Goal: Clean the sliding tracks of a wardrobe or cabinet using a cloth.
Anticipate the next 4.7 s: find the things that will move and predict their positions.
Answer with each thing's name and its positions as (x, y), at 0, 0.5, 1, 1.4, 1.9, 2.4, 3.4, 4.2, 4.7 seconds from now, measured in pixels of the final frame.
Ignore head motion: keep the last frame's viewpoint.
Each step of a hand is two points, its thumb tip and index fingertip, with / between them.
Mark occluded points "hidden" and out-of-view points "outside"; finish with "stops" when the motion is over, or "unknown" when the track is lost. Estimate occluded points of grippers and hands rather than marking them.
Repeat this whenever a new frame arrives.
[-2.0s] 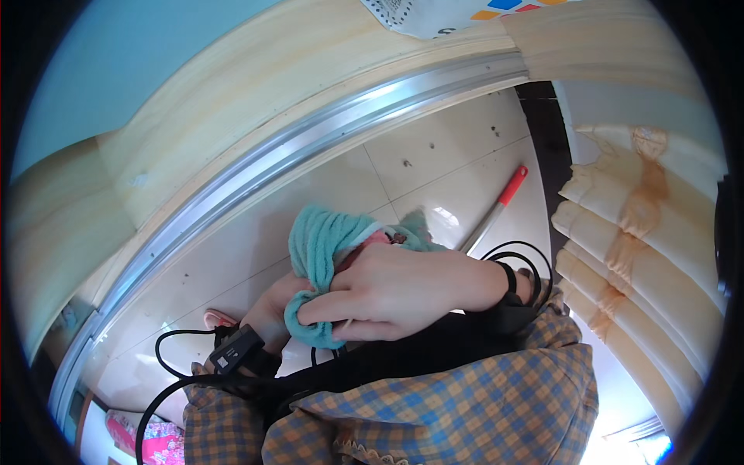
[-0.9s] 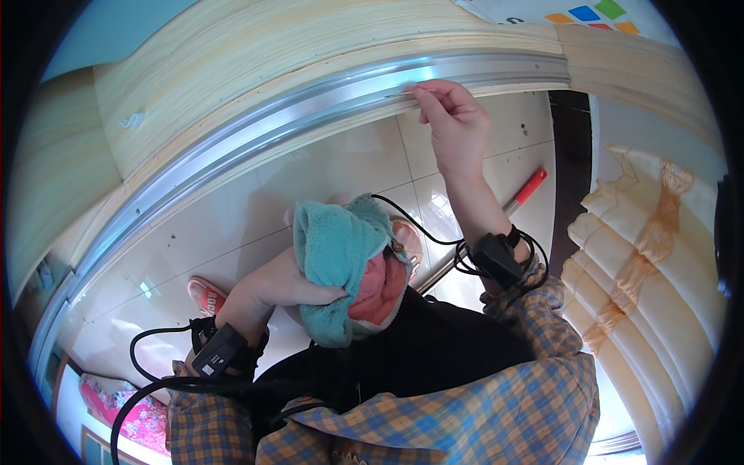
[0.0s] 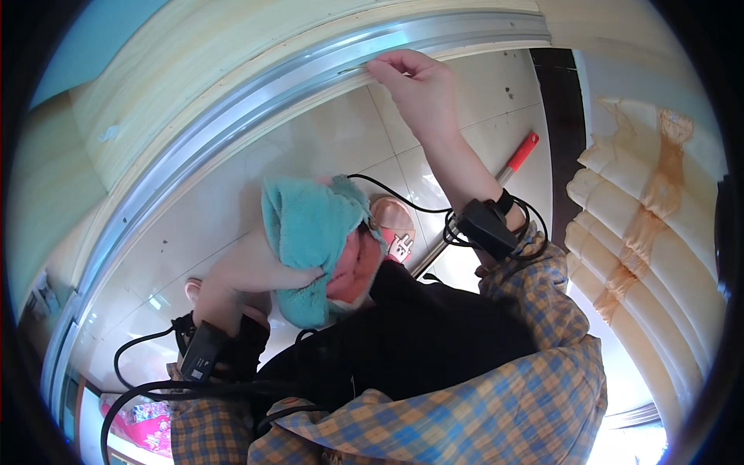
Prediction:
teal and pink cloth: (317, 244) (324, 174) (323, 171) (339, 155) (347, 185) (351, 239) (191, 360) (160, 361) (166, 362)
wooden toothpick: (357, 70) (351, 73) (355, 71) (354, 72) hidden hidden hidden (107, 325) (141, 331)
left hand: (316, 271)/(317, 198) (323, 184)/(307, 91) (326, 179)/(306, 91) (330, 175)/(323, 88) (350, 206)/(342, 124) (366, 272)/(361, 226) (199, 383)/(195, 334) (134, 344)/(150, 311) (143, 323)/(161, 325)
right hand: (376, 65)/(377, 64) (367, 68)/(365, 68) (369, 63)/(370, 64) (366, 66)/(366, 66) (382, 93)/(380, 95) (398, 192)/(403, 192) (239, 211)/(241, 211) (121, 334)/(111, 330) (149, 346)/(133, 343)

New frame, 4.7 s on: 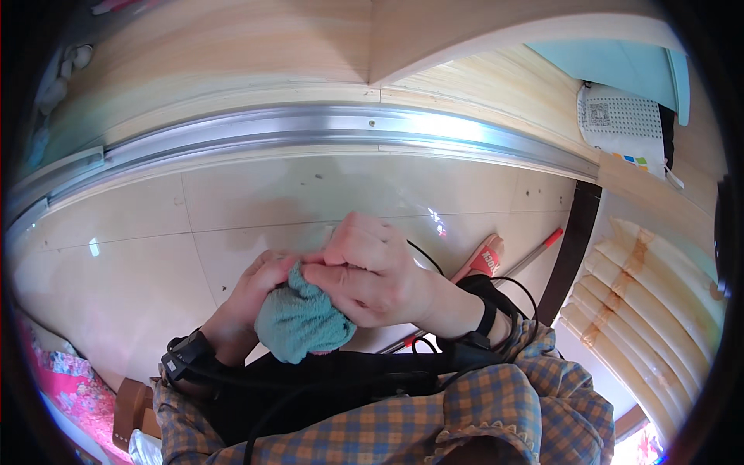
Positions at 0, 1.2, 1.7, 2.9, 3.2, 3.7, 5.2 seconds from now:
teal and pink cloth: (302, 317) (325, 184) (403, 196) (342, 196) (396, 213) (367, 218) (357, 187)
wooden toothpick: (296, 258) hidden (333, 194) (331, 195) (330, 195) (315, 205) hidden
left hand: (286, 249)/(319, 262) (272, 194)/(298, 196) (332, 196)/(350, 212) (284, 192)/(306, 204) (332, 198)/(354, 216) (317, 206)/(337, 224) (313, 182)/(332, 189)
right hand: (332, 282)/(315, 268) (329, 134)/(343, 103) (450, 144)/(453, 121) (367, 161)/(357, 133) (450, 157)/(441, 136) (408, 161)/(384, 132) (404, 128)/(399, 114)

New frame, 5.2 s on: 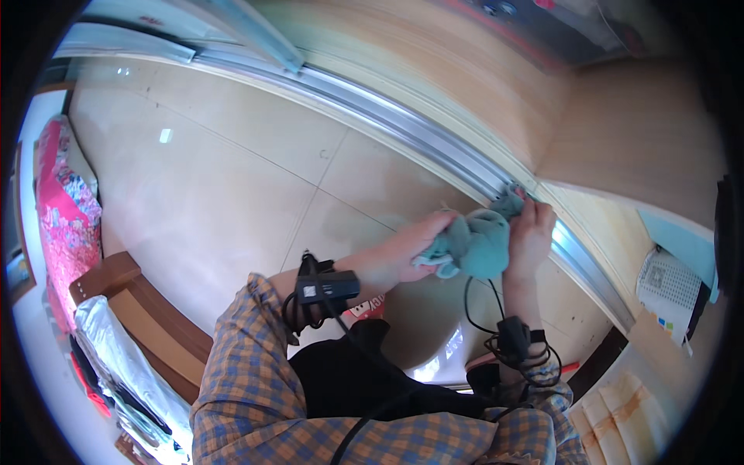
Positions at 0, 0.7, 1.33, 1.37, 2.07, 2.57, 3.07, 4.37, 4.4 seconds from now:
teal and pink cloth: (477, 238) (316, 152) (323, 190) (322, 193) (338, 225) (125, 121) (171, 68) (412, 211) (426, 218)
sliding wardrobe door with flower pattern: (227, 26) (227, 26) (227, 26) (227, 26) outside (267, 22) (253, 36) (440, 39) (467, 55)
left hand: (455, 215)/(468, 229) (286, 163)/(293, 162) (297, 166)/(306, 177) (299, 171)/(309, 180) (319, 187)/(345, 180) (104, 107)/(117, 92) (124, 48)/(140, 33) (410, 151)/(407, 99) (428, 160)/(421, 125)
right hand: (526, 215)/(528, 203) (321, 103)/(310, 83) (355, 163)/(345, 152) (345, 157)/(336, 147) (231, 7)/outside (352, 97)/(353, 89) (373, 139)/(348, 112) (488, 322)/(484, 314) (492, 322)/(489, 314)

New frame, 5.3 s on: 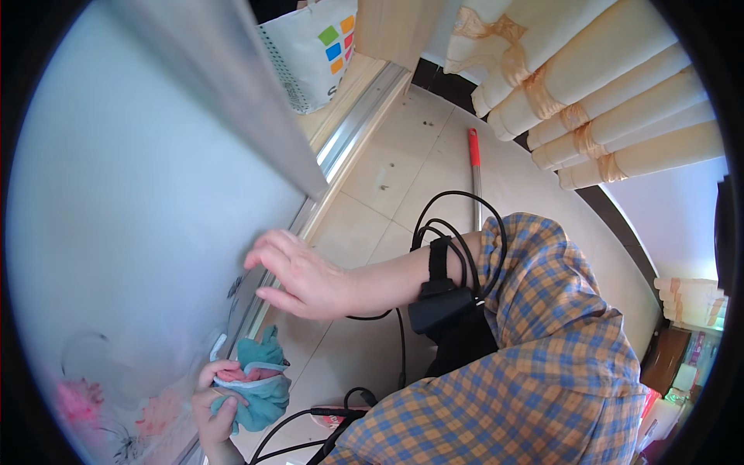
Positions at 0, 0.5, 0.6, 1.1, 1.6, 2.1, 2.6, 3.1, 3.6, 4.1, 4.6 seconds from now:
teal and pink cloth: (256, 381) (258, 378) (263, 365) (295, 339) (361, 368) (345, 359) (335, 340) (338, 347) (251, 449) (267, 405) (255, 397)
wooden toothpick: hidden hidden hidden hidden (324, 340) (311, 340) (308, 321) (329, 296) (401, 79) hidden hidden
sliding wardrobe door with flower pattern: (139, 244) (162, 208) (176, 186) (178, 227) (170, 257) (200, 216) stops
left hand: (238, 404)/(246, 402) (244, 396)/(249, 396) (252, 386)/(255, 387) (290, 365)/(297, 367) (347, 348)/(361, 348) (328, 341)/(330, 331) (321, 322)/(318, 305) (319, 337)/(303, 305) (210, 424)/(213, 416) (212, 416)/(215, 406) (215, 416)/(219, 402)
right hand: (265, 292)/(258, 271) (284, 168)/(306, 139) (293, 150)/(318, 122) (305, 124)/(348, 78) (336, 98)/(373, 56) (340, 335)/(336, 329) (331, 325)/(325, 318) (335, 310)/(330, 305) (406, 84)/(400, 83) (391, 72)/(392, 69) (386, 81)/(388, 81)

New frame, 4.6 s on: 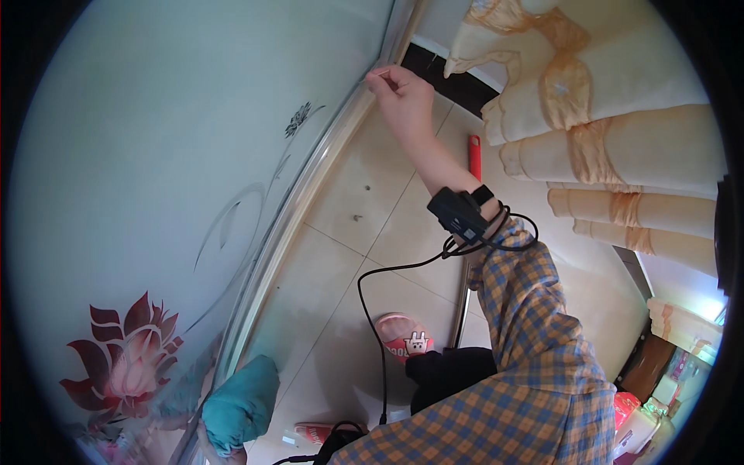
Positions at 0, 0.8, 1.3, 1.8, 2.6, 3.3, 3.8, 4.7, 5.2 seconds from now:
teal and pink cloth: (241, 402) (250, 402) (249, 403) (250, 405) (253, 404) (251, 403) (253, 403) (252, 406) (288, 396)
wooden toothpick: hidden hidden hidden hidden hidden hidden (304, 181) (292, 217) (299, 273)
left hand: (206, 422)/(209, 407) (205, 417)/(205, 408) (207, 418)/(199, 408) (205, 418)/(203, 406) (209, 418)/(201, 407) (207, 417)/(199, 407) (210, 416)/(200, 407) (211, 417)/(214, 406) (240, 402)/(255, 373)
right hand: (374, 74)/(377, 74) (343, 113)/(344, 114) (346, 120)/(344, 122) (355, 105)/(352, 105) (335, 133)/(335, 129) (328, 141)/(331, 139) (298, 188)/(300, 188) (289, 216)/(289, 216) (317, 338)/(320, 341)

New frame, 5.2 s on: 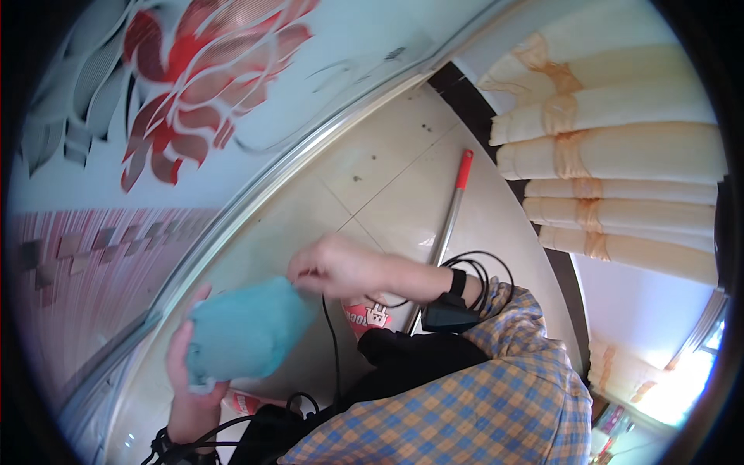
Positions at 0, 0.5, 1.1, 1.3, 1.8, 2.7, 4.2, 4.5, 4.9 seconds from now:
teal and pink cloth: (246, 332) (269, 309) (310, 326) (273, 326) (257, 338) hidden (260, 326) stops
wooden toothpick: (313, 187) (305, 246) (356, 128) (369, 110) (367, 104) (365, 93) (365, 92) (362, 94) (359, 96)
left hand: (187, 324)/(212, 297) (210, 297)/(247, 273) (270, 292)/(315, 274) (234, 318)/(275, 289) (219, 344)/(250, 304) unknown
right hand: (299, 269)/(300, 274) (300, 252)/(301, 263) (364, 136)/(353, 135) (373, 109)/(365, 107) (411, 90)/(410, 84) (381, 86)/(376, 90) (379, 85)/(375, 89) (375, 85)/(371, 89) (372, 89)/(368, 93)

